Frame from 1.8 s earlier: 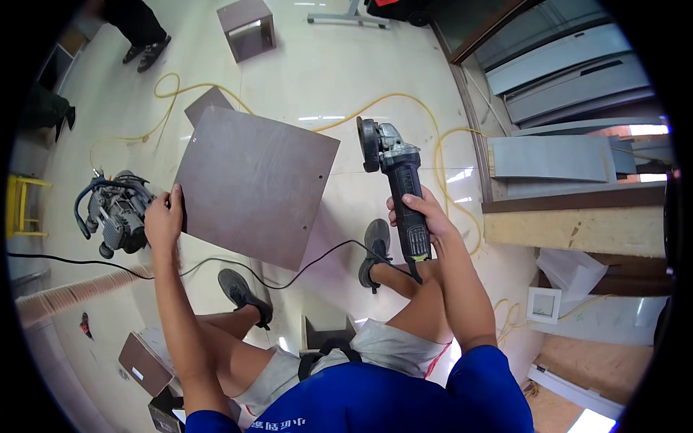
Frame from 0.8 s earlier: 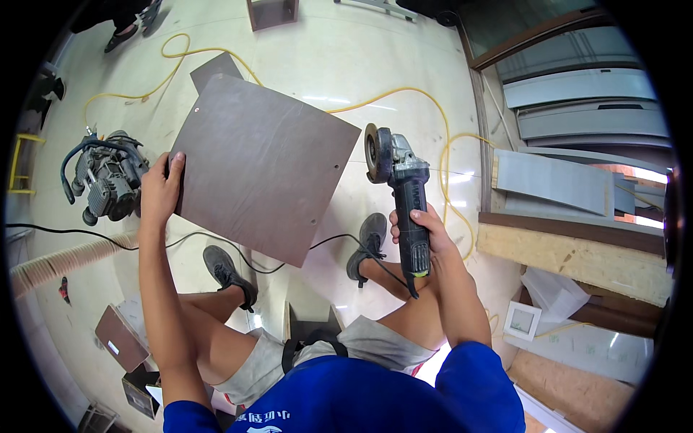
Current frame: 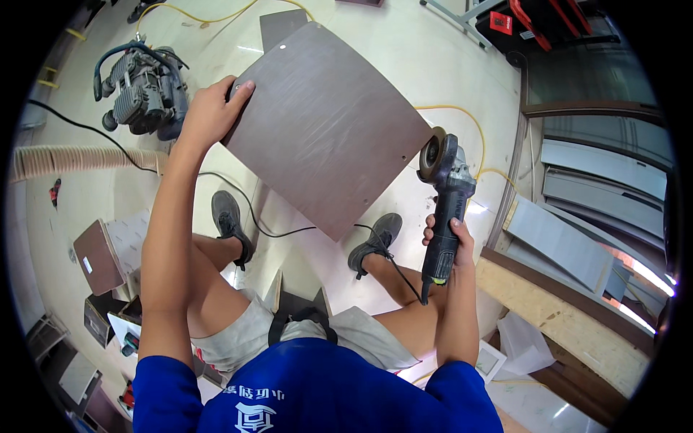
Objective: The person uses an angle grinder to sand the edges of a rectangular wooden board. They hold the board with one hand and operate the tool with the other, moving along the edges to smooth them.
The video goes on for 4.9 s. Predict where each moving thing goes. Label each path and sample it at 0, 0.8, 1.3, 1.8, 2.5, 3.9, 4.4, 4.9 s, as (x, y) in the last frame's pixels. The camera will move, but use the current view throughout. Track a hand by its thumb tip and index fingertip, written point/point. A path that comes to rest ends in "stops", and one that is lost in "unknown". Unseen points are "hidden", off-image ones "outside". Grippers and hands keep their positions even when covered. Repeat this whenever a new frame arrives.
black corded angle grinder: (449, 198) (456, 201) (456, 201) (462, 198) (464, 191) (442, 205) (444, 199) (447, 196)
brown wooden box with board top: (327, 127) (328, 128) (327, 128) (330, 127) (324, 127) (300, 124) stops
left hand: (253, 83)/(236, 91) (258, 85)/(242, 92) (257, 82)/(242, 89) (258, 83)/(244, 90) (259, 84)/(243, 89) (237, 84)/(227, 90) stops
right hand: (454, 219)/(437, 201) (461, 221)/(448, 207) (461, 221)/(449, 208) (465, 216)/(455, 205) (468, 212)/(459, 201) (442, 216)/(435, 208) (446, 215)/(437, 205) (448, 211)/(437, 202)

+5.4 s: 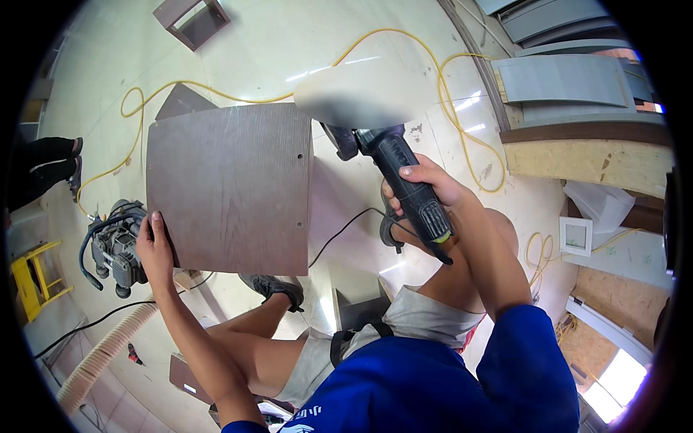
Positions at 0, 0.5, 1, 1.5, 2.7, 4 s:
black corded angle grinder: (392, 157) (394, 157) (396, 163) (393, 156) (393, 141) (394, 140)
right hand: (401, 169)/(388, 165) (401, 159)/(388, 156) (403, 173)/(391, 170) (396, 167)/(386, 162) (410, 160)/(397, 152) (412, 161)/(398, 151)

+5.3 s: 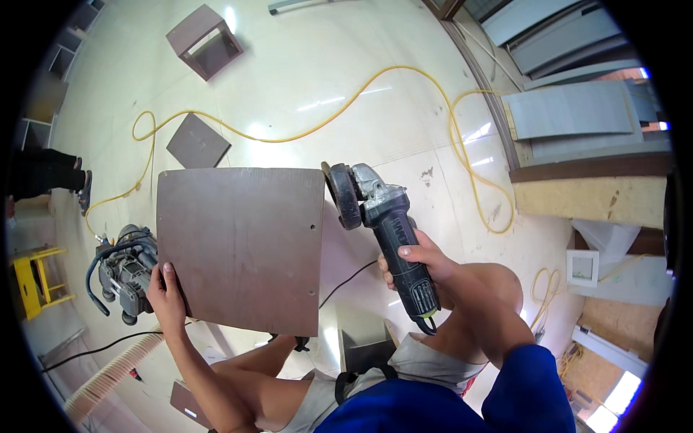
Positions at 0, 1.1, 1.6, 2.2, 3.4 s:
brown wooden box with board top: (243, 247) (254, 242) (255, 243) (251, 245) (231, 258)
right hand: (399, 251)/(386, 241) (412, 250)/(393, 231) (416, 259)/(397, 239) (411, 263)/(391, 247) (400, 258)/(385, 246)

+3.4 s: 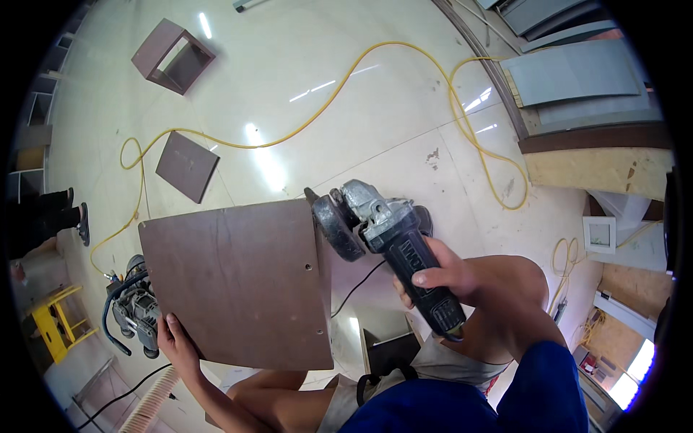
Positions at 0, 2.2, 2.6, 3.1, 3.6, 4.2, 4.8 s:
black corded angle grinder: (395, 247) (409, 232) (402, 241) (396, 248) (398, 258) (420, 191) (422, 214)
brown wooden box with board top: (236, 285) (238, 280) (238, 278) (236, 281) (240, 281) (238, 274) (222, 275)
left hand: (169, 314)/(177, 313) (168, 311)/(177, 311) (168, 311)/(177, 312) (169, 311)/(177, 310) (169, 311)/(177, 313) (163, 297)/(168, 292) (151, 288)/(159, 283)
right hand: (415, 280)/(397, 262) (432, 266)/(410, 246) (421, 274)/(404, 253) (414, 285)/(397, 265) (410, 294)/(393, 271) (447, 226)/(420, 206) (446, 239)/(418, 225)

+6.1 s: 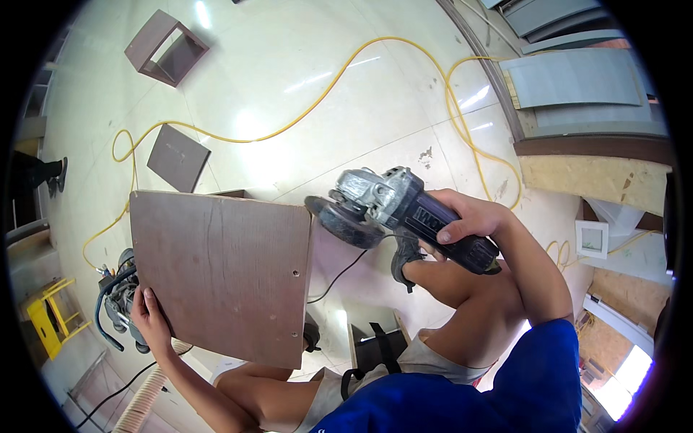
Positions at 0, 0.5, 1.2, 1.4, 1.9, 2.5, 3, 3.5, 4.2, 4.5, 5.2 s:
black corded angle grinder: (412, 214) (421, 213) (405, 230) (405, 230) (401, 235) (410, 231) (495, 357) outside (162, 332) (166, 324) (173, 333)
brown wooden box with board top: (221, 275) (232, 284) (251, 289) (251, 290) (249, 288) (249, 283) (252, 288) (252, 288) (285, 273) (278, 297) (279, 293)
left hand: (146, 288)/(150, 283) (159, 310)/(166, 309) (188, 337)/(183, 321) (189, 336)/(186, 319) (186, 336)/(184, 321) (188, 335)/(182, 319) (321, 423)/(281, 403) outside/(215, 419) (162, 330)/(167, 322) (165, 324)/(168, 309) (174, 337)/(175, 321)
right hand: (441, 246)/(412, 226) (447, 251)/(416, 229) (429, 274)/(405, 240) (428, 273)/(404, 240) (425, 274)/(399, 243) (429, 269)/(408, 244) (461, 400)/(486, 348) outside (391, 294)/(331, 304) (360, 333)/(329, 314) (346, 323)/(331, 304)

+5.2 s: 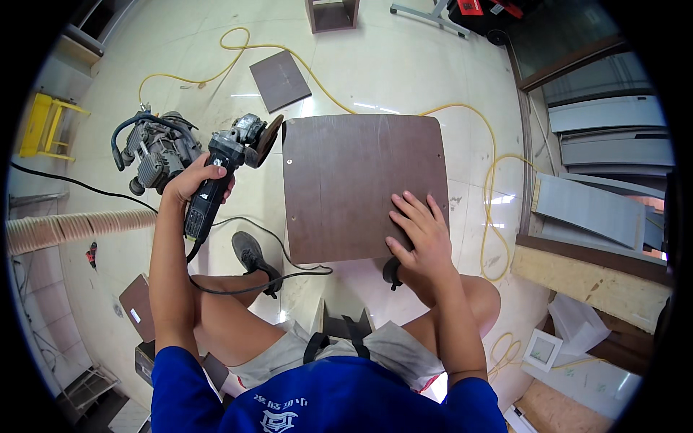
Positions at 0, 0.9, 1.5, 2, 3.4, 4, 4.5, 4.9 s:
black corded angle grinder: (222, 171) (224, 170) (224, 176) (224, 172) (213, 161) (218, 187) (232, 228) (236, 217)
brown wooden box with board top: (365, 186) (363, 187) (367, 182) (366, 182) (368, 185) (392, 207) (386, 193) (388, 192)
left hand: (226, 172)/(230, 165) (229, 171)/(232, 168) (225, 173)/(230, 172) (225, 169)/(230, 167) (216, 162)/(217, 160) (225, 182)/(228, 178) (242, 215)/(244, 214) (250, 205)/(251, 204)
right hand: (392, 239)/(394, 216) (390, 242)/(393, 218) (376, 251)/(384, 212) (374, 251)/(381, 213) (377, 254)/(382, 216) (455, 235)/(429, 212) (451, 223)/(423, 198) (451, 223)/(422, 197)

